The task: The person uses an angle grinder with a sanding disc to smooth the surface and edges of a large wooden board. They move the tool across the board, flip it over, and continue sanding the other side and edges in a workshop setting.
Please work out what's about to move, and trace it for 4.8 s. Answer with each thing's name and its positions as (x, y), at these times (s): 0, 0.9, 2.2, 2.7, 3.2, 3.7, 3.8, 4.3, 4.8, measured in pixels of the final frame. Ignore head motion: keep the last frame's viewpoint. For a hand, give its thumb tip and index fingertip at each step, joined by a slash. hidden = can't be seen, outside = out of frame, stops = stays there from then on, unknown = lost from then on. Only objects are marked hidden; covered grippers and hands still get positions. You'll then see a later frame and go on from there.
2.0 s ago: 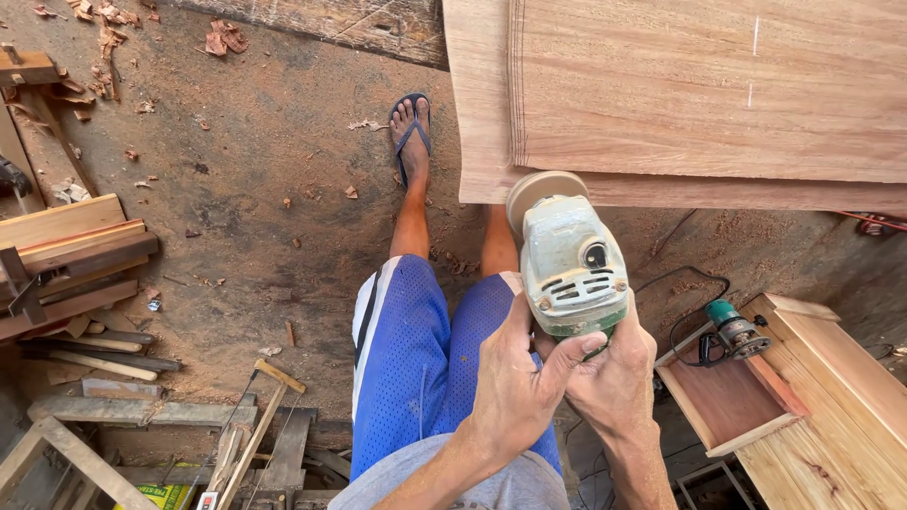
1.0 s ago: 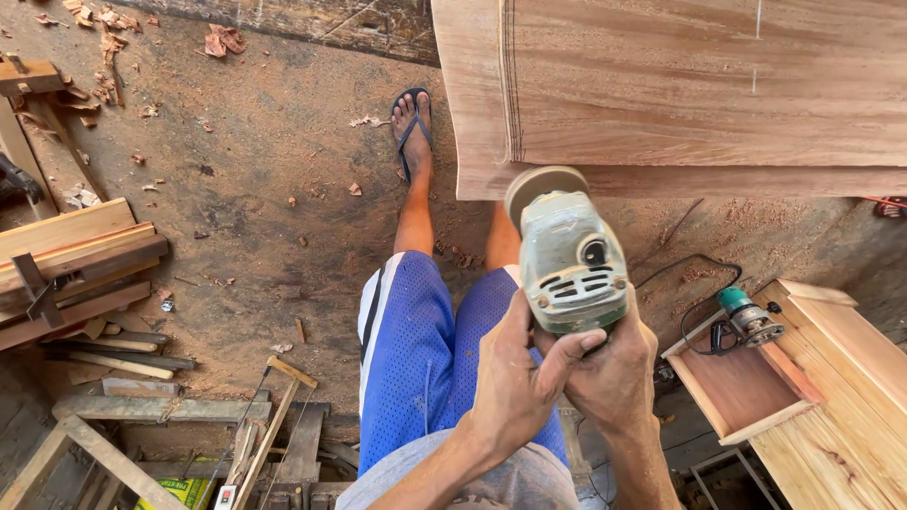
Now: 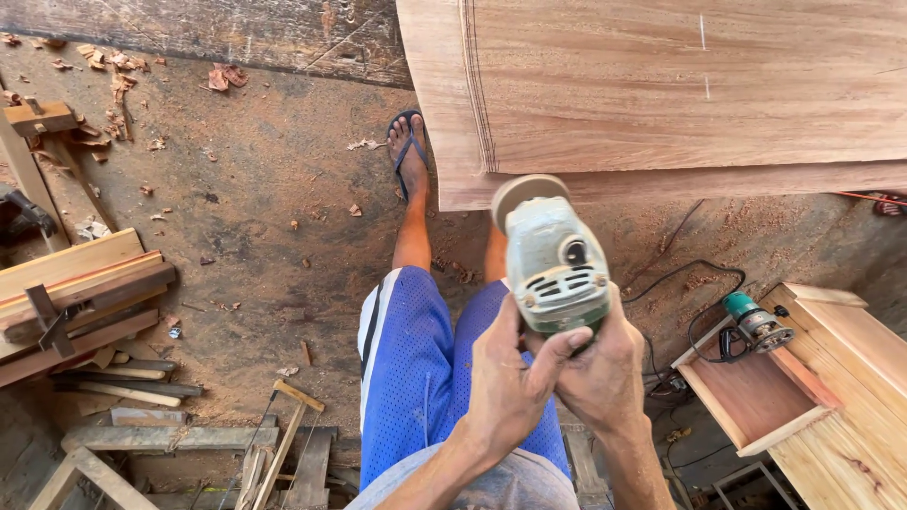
green and grey angle grinder with sanding disc: (554, 264) (531, 268) (499, 286) (507, 276) (568, 270) (510, 273) (520, 273) (590, 271) (653, 272)
left hand: (581, 331)/(555, 293) (560, 332)/(539, 295) (537, 349)/(515, 310) (544, 339)/(523, 301) (592, 340)/(562, 301) (547, 336)/(528, 299) (558, 335)/(540, 297) (629, 332)/(600, 297) (697, 332)/(659, 298)
right hand: (524, 331)/(571, 286) (507, 337)/(552, 284) (496, 351)/(530, 286) (502, 341)/(535, 276) (539, 338)/(577, 294) (510, 334)/(543, 271) (520, 334)/(553, 269) (578, 332)/(613, 279) (635, 329)/(668, 286)

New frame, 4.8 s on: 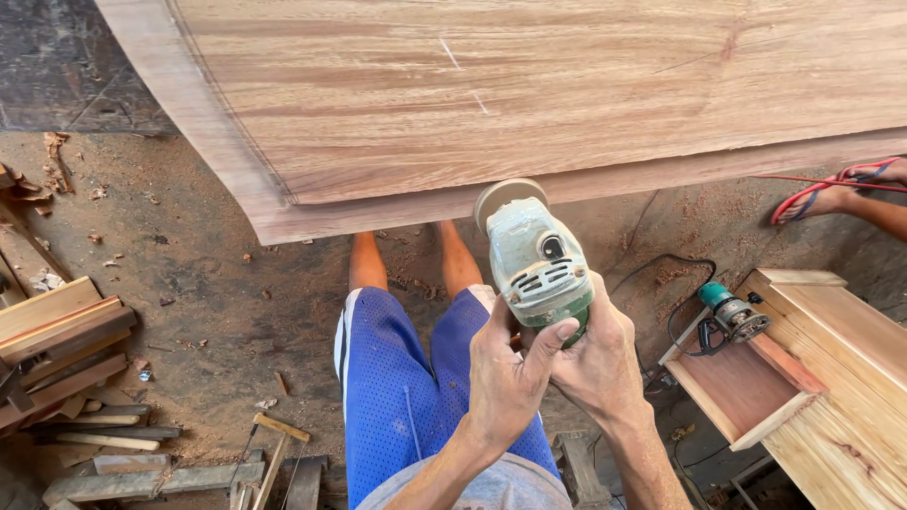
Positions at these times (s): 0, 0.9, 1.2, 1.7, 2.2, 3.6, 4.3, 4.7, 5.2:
green and grey angle grinder with sanding disc: (537, 262) (626, 269) (467, 293) (482, 279) (564, 262) (728, 242) (678, 295) (607, 285) (631, 273)
large wooden board with stepped edges: (531, 93) (531, 93) (531, 93) (531, 93) (531, 93) (531, 93) (498, 82) stops
left hand: (572, 321)/(548, 289) (642, 339)/(603, 301) (504, 352)/(492, 320) (522, 337)/(507, 304) (604, 318)/(577, 285) (768, 298)/(713, 268) (499, 221)/(519, 237) (440, 204)/(453, 199) (437, 201)/(451, 196)
right hand: (530, 324)/(560, 275) (589, 326)/(627, 289) (476, 351)/(503, 284) (490, 337)/(518, 267) (557, 317)/(588, 269) (688, 292)/(718, 268) (644, 341)/(670, 308) (590, 336)/(622, 291) (609, 323)/(641, 283)

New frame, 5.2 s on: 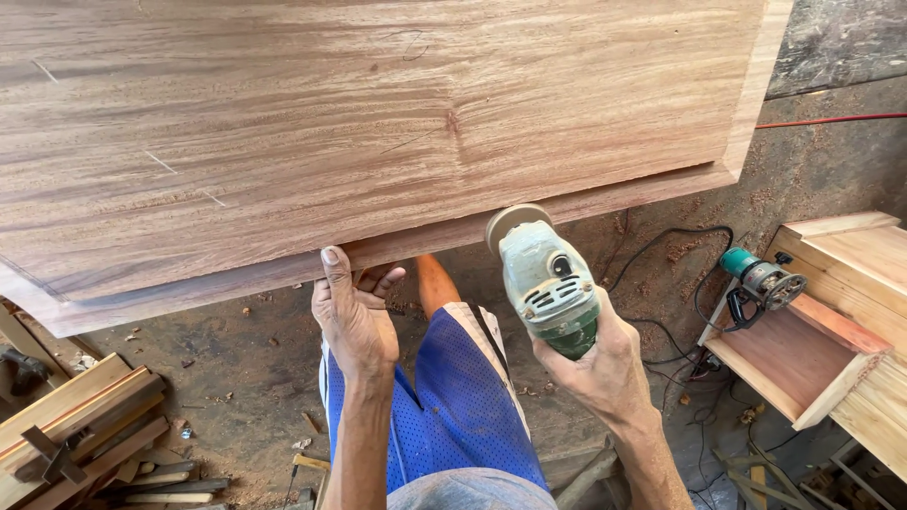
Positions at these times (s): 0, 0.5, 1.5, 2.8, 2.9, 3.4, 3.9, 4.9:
green and grey angle grinder with sanding disc: (548, 282) (607, 268) (657, 256) (621, 266) (622, 262) (704, 248) (695, 249) (696, 255)
large wooden board with stepped edges: (368, 125) (377, 119) (400, 110) (398, 106) (400, 105) stops
left hand: (325, 260)/(351, 247) (321, 257)/(350, 249) (298, 258)/(317, 247) (292, 259)/(307, 250) stops
right hand: (535, 338)/(561, 290) (581, 319)/(611, 277) (625, 304)/(651, 273) (603, 318)/(626, 277) (602, 313)/(627, 274) (665, 298)/(692, 269) (660, 297)/(686, 271) (661, 304)/(683, 279)

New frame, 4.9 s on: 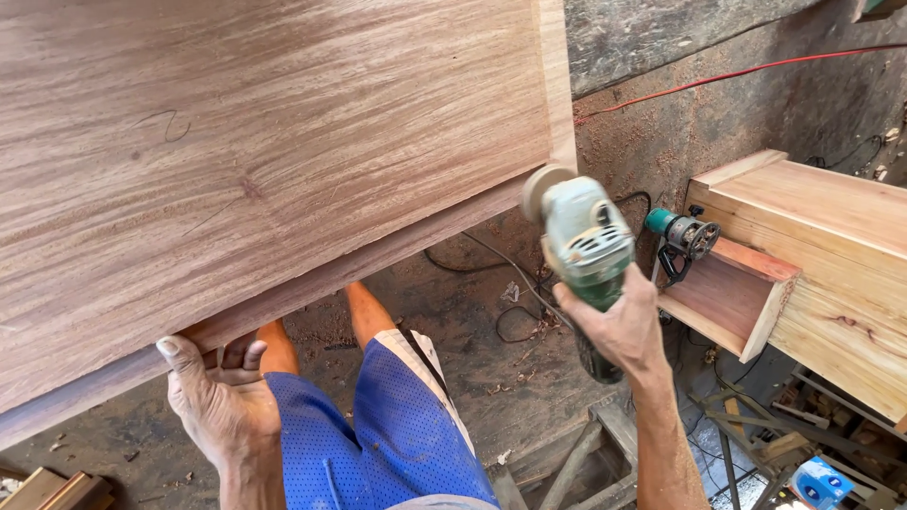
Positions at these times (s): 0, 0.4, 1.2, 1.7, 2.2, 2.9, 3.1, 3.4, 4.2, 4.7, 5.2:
green and grey angle grinder with sanding disc: (587, 238) (616, 223) (385, 364) (200, 437) (186, 437) (184, 434) (189, 429) (224, 408) (245, 392) (295, 377) (187, 430)
large wooden board with stepped edges: (258, 159) (254, 155) (228, 180) (214, 169) (214, 175) (221, 169) (221, 167) (227, 167) (253, 170) (239, 179) (244, 172)
left hand: (161, 348)/(192, 328) (163, 351)/(198, 341) (23, 437)/(61, 399) outside outside outside outside outside outside stops
right hand: (565, 293)/(583, 262) (586, 274)/(605, 248) (375, 426)/(397, 384) (221, 505)/(216, 444) (205, 503)/(206, 436) (200, 501)/(201, 438) (205, 494)/(210, 430) (224, 479)/(236, 422) (252, 458)/(262, 399) (289, 440)/(305, 385) (213, 489)/(207, 404)

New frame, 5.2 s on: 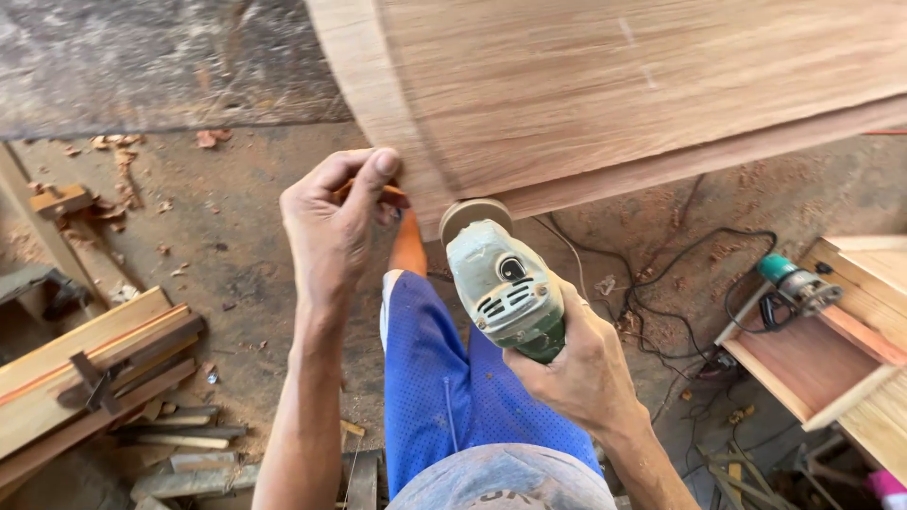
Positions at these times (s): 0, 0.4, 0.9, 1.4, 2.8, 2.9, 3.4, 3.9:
green and grey angle grinder with sanding disc: (505, 285) (578, 268) (671, 248) (758, 237) (492, 275) (508, 272) (566, 254) (632, 240)
large wooden board with stepped edges: (616, 88) (610, 93) (574, 90) (555, 85) (611, 81) (610, 82) (581, 81) (582, 79)
left hand: (388, 158)/(394, 158) (373, 161)/(377, 162) (354, 158)/(356, 161) (340, 167)/(342, 169) (370, 152)/(376, 156) (370, 151)/(374, 156) (335, 155)/(343, 170) (301, 171)/(316, 197)
right hand: (509, 343)/(536, 269) (571, 331)/(599, 271) (637, 300)/(673, 257) (700, 283)/(733, 256) (513, 334)/(531, 252) (527, 334)/(547, 251) (583, 315)/(605, 240) (643, 302)/(668, 228)

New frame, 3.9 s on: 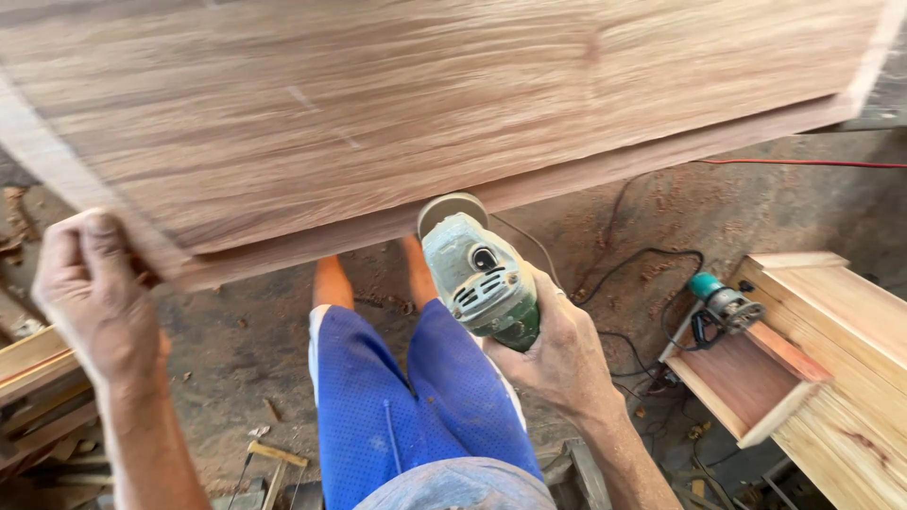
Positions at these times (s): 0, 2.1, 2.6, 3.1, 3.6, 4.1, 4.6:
green and grey angle grinder with sanding disc: (478, 273) (763, 216) (818, 205) (856, 216) (718, 297) (683, 365) (620, 343)
large wooden board with stepped edges: (432, 102) hidden hidden hidden (441, 77) (322, 92) (208, 107)
right hand: (490, 338)/(512, 260) (722, 259)/(752, 227) (767, 243)/(790, 221) (791, 245)/(805, 233) (674, 325)/(693, 312) (651, 411)/(678, 368) (605, 388)/(621, 341)

